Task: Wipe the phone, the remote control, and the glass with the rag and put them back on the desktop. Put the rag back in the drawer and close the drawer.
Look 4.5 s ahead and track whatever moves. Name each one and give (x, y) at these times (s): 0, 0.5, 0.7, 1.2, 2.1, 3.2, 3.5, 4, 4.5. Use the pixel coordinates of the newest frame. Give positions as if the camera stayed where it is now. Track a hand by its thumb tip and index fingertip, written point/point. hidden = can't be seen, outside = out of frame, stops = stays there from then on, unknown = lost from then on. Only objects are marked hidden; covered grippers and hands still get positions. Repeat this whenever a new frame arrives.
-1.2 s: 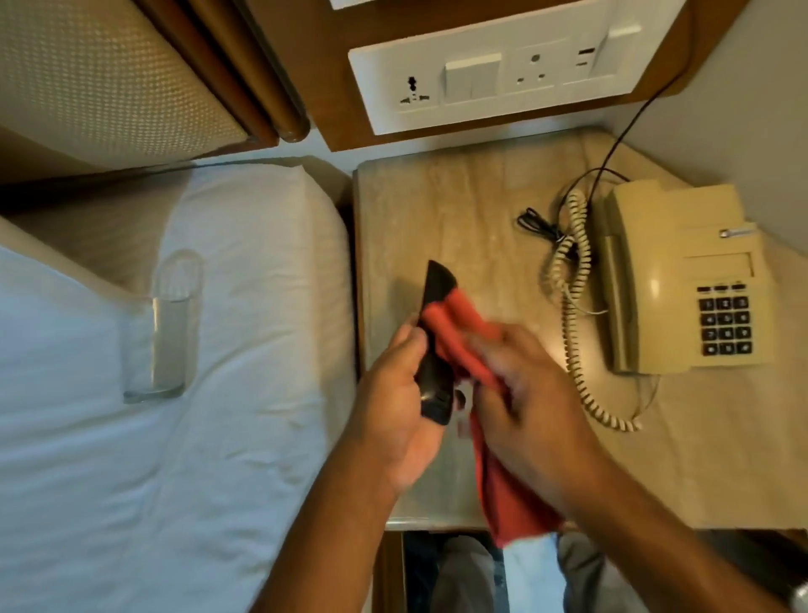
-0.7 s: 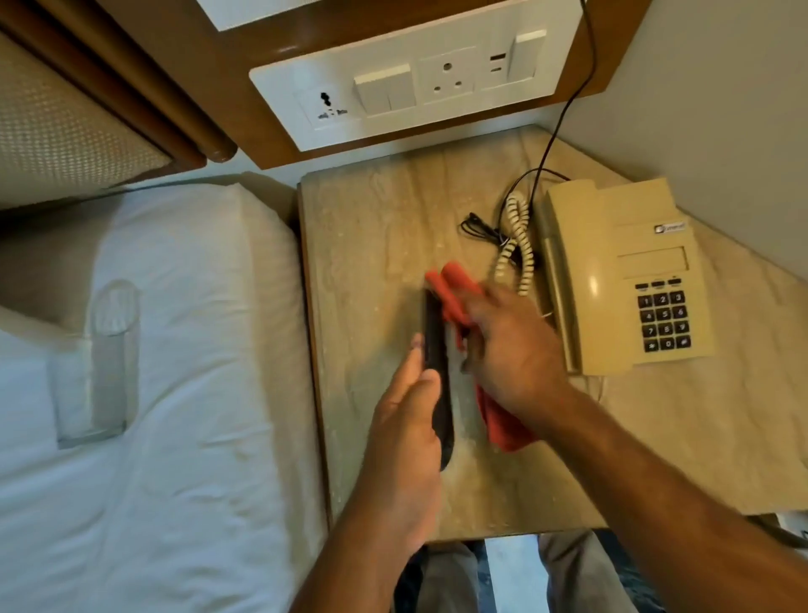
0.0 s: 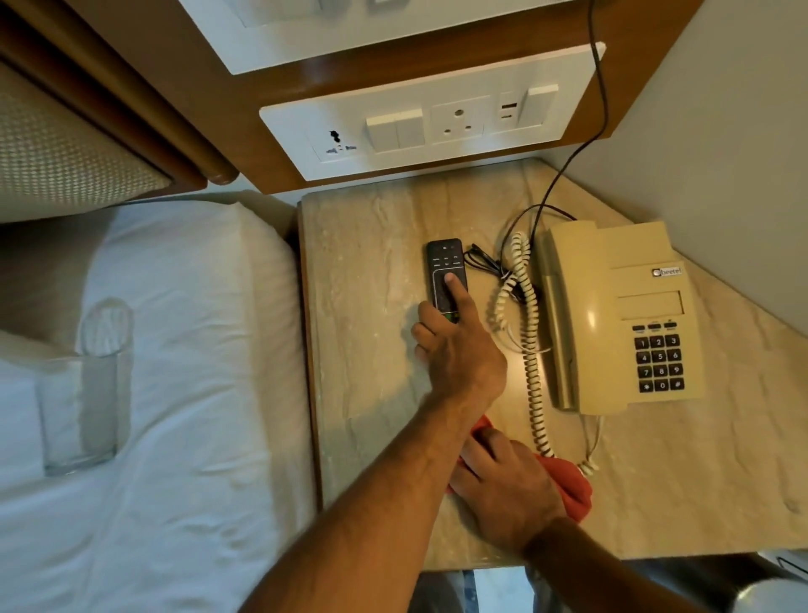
red rag: (549, 474) (454, 440) (408, 427) (344, 462) (466, 470) outside outside outside (495, 565)
clear drinking glass: (86, 389) (86, 389) (88, 390) (292, 438) (347, 282) (365, 286) stops
wooden drawer: hidden hidden hidden hidden hidden (504, 550) (501, 530) (507, 603) (506, 597)
left hand: (492, 338)/(443, 273) (125, 372)/(10, 351) (134, 378)/(19, 364) (291, 381)/(294, 376) (387, 300)/(323, 255) (431, 493)/(412, 436) stops
right hand: (450, 497)/(441, 463) (429, 483)/(420, 438) (382, 468)/(376, 427) (343, 410)/(317, 382) (438, 508)/(422, 464) outside/(490, 562) (483, 577)/(493, 537) outside (474, 608)/(448, 551)

